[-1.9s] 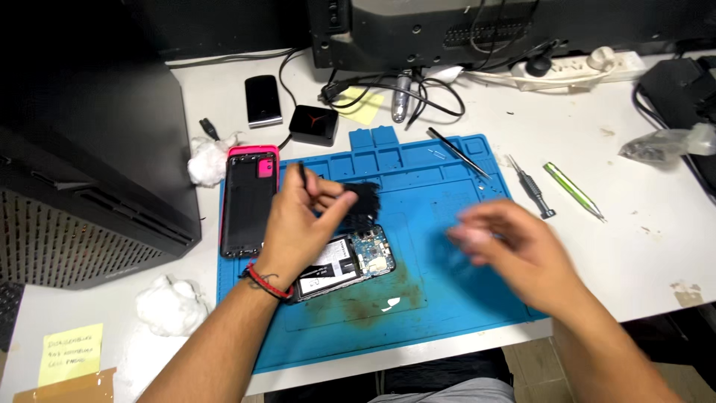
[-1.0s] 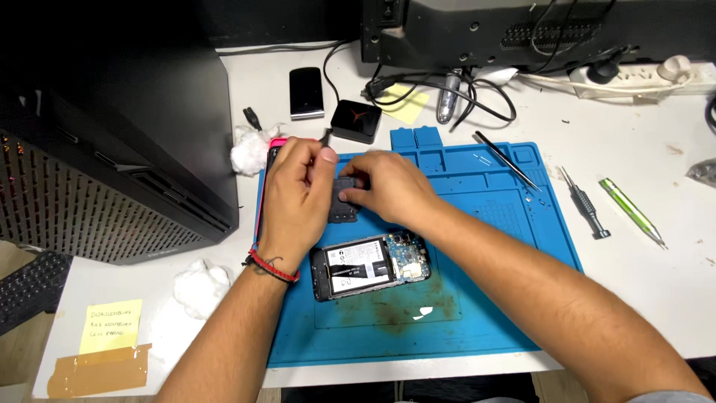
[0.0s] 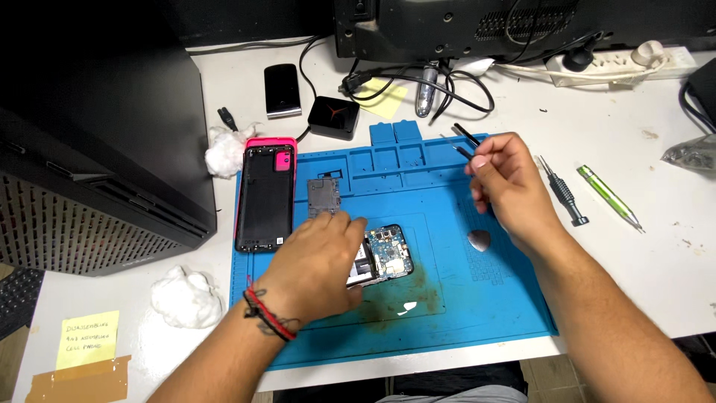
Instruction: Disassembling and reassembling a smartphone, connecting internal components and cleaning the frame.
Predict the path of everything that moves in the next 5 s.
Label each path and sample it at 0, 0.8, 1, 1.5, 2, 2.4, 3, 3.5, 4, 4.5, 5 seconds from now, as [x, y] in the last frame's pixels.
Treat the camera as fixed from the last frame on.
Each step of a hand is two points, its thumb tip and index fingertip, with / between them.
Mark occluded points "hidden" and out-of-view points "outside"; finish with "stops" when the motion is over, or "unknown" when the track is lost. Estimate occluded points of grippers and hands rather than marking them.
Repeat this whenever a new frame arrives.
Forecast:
opened smartphone with exposed battery: [358, 257] [376, 274] [376, 277] [380, 266] [376, 256] stops
thin black precision screwdriver: [472, 161] [466, 171] [465, 175] [468, 174] [453, 177] [430, 191] [426, 203] [425, 203] [423, 208] stops
left hand: [360, 296]/[361, 222] [333, 260]/[383, 232] [350, 272]/[399, 259] [353, 282]/[370, 234] [371, 292]/[356, 236] [412, 219]/[409, 200] [414, 219]/[419, 208] [414, 219]/[418, 211] [415, 221]/[420, 213] [416, 226]/[412, 190] [418, 224]/[414, 191]
right hand: [474, 160]/[476, 152] [455, 181]/[456, 166] [454, 187]/[457, 165] [457, 180]/[455, 165] [441, 188]/[445, 171] [425, 199]/[436, 172] [421, 206]/[433, 192] [421, 208]/[434, 195] [415, 210]/[430, 204] [424, 204]/[411, 203] [414, 213]/[412, 197]

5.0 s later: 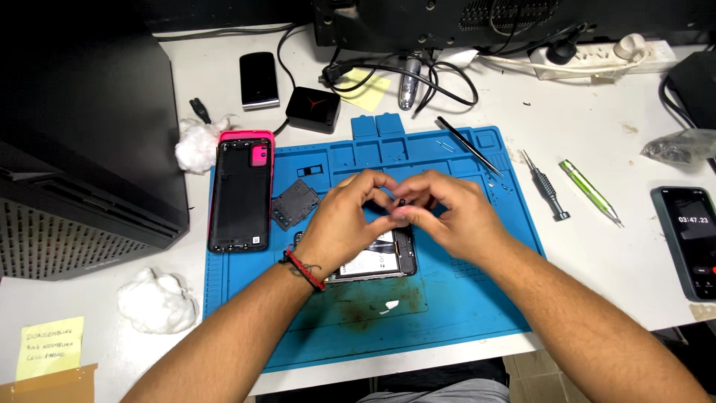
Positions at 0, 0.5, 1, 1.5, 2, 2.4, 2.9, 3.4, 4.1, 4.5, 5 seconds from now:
thin black precision screwdriver: [401, 206] [400, 209] [398, 209] [399, 209] [419, 200] [420, 208] [421, 210] [422, 205] [418, 218] [416, 223] [415, 227]
left hand: [399, 223]/[395, 190] [397, 220]/[401, 183] [399, 222]/[398, 181] [399, 221]/[396, 178] [408, 216]/[414, 206] [409, 222]/[415, 219] [408, 223]/[413, 222] [408, 218]/[411, 217] [412, 230]/[414, 228] [411, 235]/[410, 231] [413, 237]/[408, 207]
right hand: [395, 212]/[392, 196] [395, 211]/[396, 200] [398, 201]/[390, 197] [394, 207]/[386, 198] [410, 205]/[421, 191] [408, 212]/[423, 198] [406, 214]/[424, 204] [407, 207]/[427, 198] [404, 225]/[424, 213] [406, 229]/[422, 221] [412, 229]/[407, 224]

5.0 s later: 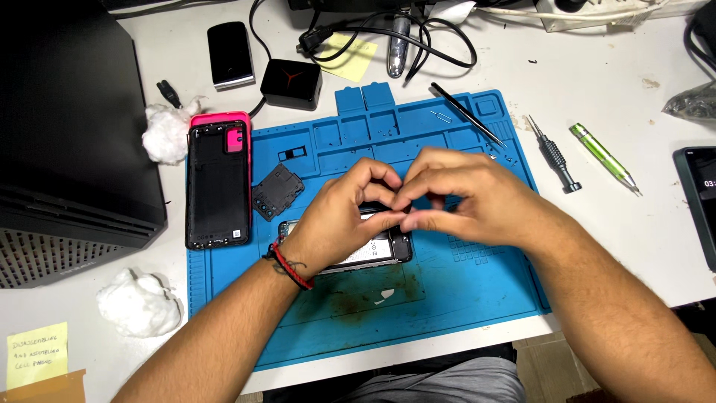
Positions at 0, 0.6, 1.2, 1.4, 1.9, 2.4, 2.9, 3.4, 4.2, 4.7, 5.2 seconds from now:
thin black precision screwdriver: [406, 210] [409, 209] [402, 212] [405, 205] [399, 210] [397, 209] [398, 209] [397, 208] [395, 220] [399, 212] [397, 215]
left hand: [405, 221]/[398, 188] [408, 222]/[406, 181] [410, 225]/[406, 176] [406, 221]/[406, 178] [398, 220]/[405, 189] [394, 218]/[405, 187] [392, 218]/[409, 188] [392, 219]/[409, 189] [398, 230]/[404, 177] [393, 227]/[400, 176] [391, 227]/[401, 170]
right hand: [401, 213]/[395, 208] [412, 213]/[398, 200] [401, 208]/[391, 208] [408, 200]/[392, 198] [394, 206]/[390, 200] [394, 205]/[394, 198] [394, 209]/[397, 199] [395, 209]/[399, 198] [395, 215]/[387, 217] [387, 223]/[384, 210] [396, 213]/[380, 216]

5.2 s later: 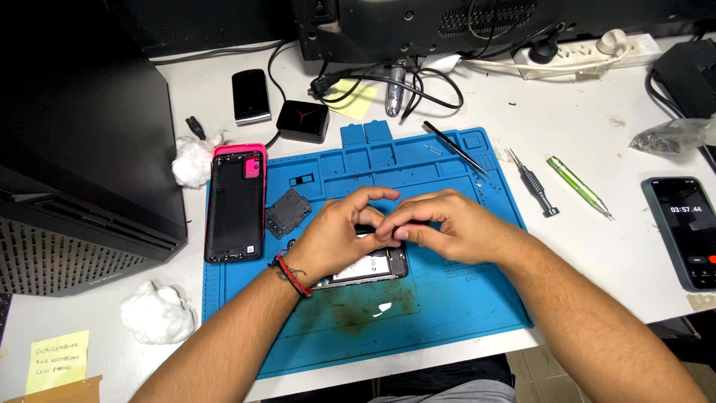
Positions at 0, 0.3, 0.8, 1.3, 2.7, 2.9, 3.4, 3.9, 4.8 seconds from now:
thin black precision screwdriver: [395, 233] [397, 225] [394, 236] [395, 238] [395, 249] [392, 247] [393, 249] [388, 244] [404, 225]
left hand: [390, 245]/[399, 194] [397, 242]/[395, 198] [393, 251]/[397, 252] [394, 253]/[390, 258] [395, 259]/[394, 237] [392, 255]/[392, 230] [396, 259]/[392, 251] [398, 257]/[386, 246] [406, 241]/[404, 237]
right hand: [394, 230]/[380, 232] [390, 235]/[384, 221] [381, 249]/[395, 235] [382, 245]/[397, 235] [394, 242]/[386, 243] [391, 247]/[380, 245] [392, 243]/[382, 247] [383, 253]/[384, 239] [395, 235]/[393, 219]

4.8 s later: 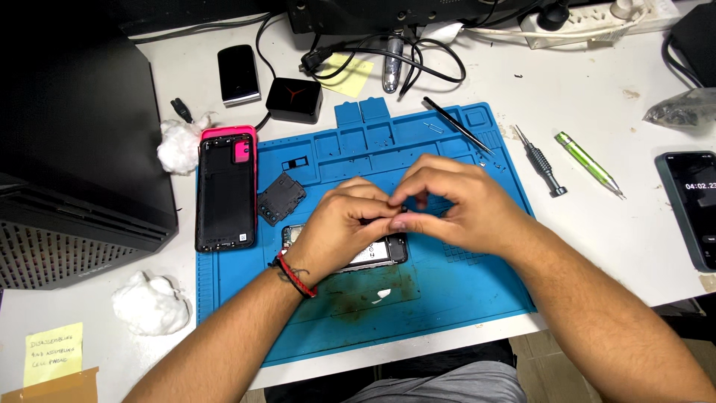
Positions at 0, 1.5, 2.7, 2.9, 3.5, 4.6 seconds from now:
thin black precision screwdriver: [402, 209] [395, 225] [392, 229] [400, 225] [376, 185] [349, 172]
left hand: [405, 227]/[402, 222] [404, 238]/[400, 235] [402, 240]/[399, 225] [406, 240]/[396, 233] [389, 205]/[387, 201] [355, 176]/[360, 182]
right hand: [392, 220]/[389, 204] [391, 232]/[398, 224] [393, 238]/[386, 236] [395, 235]/[387, 230] [406, 211]/[398, 202] [403, 239]/[404, 225]

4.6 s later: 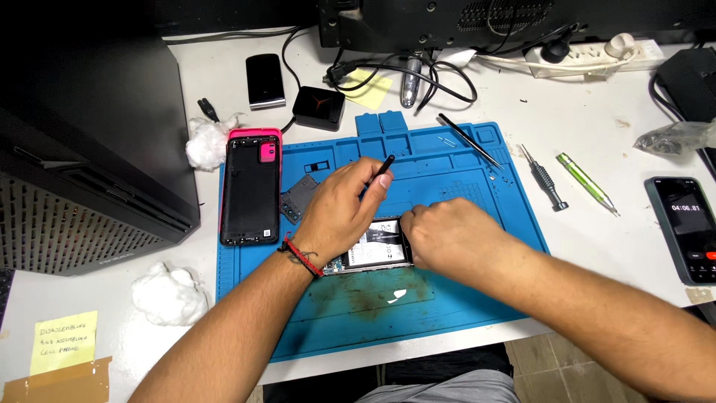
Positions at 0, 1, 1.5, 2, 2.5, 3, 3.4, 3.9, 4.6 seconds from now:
thin black precision screwdriver: [378, 175] [379, 172] [377, 172] [379, 172] [380, 172] [375, 168] [368, 159] [417, 210] [424, 243]
left hand: [384, 178]/[386, 185] [383, 178]/[385, 184] [382, 178]/[384, 184] [383, 178]/[385, 184] [383, 178]/[385, 185] [380, 175]/[384, 177] [372, 168]/[377, 165] [415, 213]/[417, 208] [418, 252]/[424, 255]
right hand: [418, 242]/[420, 230] [425, 239]/[426, 235] [426, 234]/[421, 234] [427, 240]/[416, 234] [434, 241]/[432, 241] [426, 197]/[434, 193] [421, 169]/[419, 169] [421, 215]/[413, 195] [415, 248]/[418, 241]

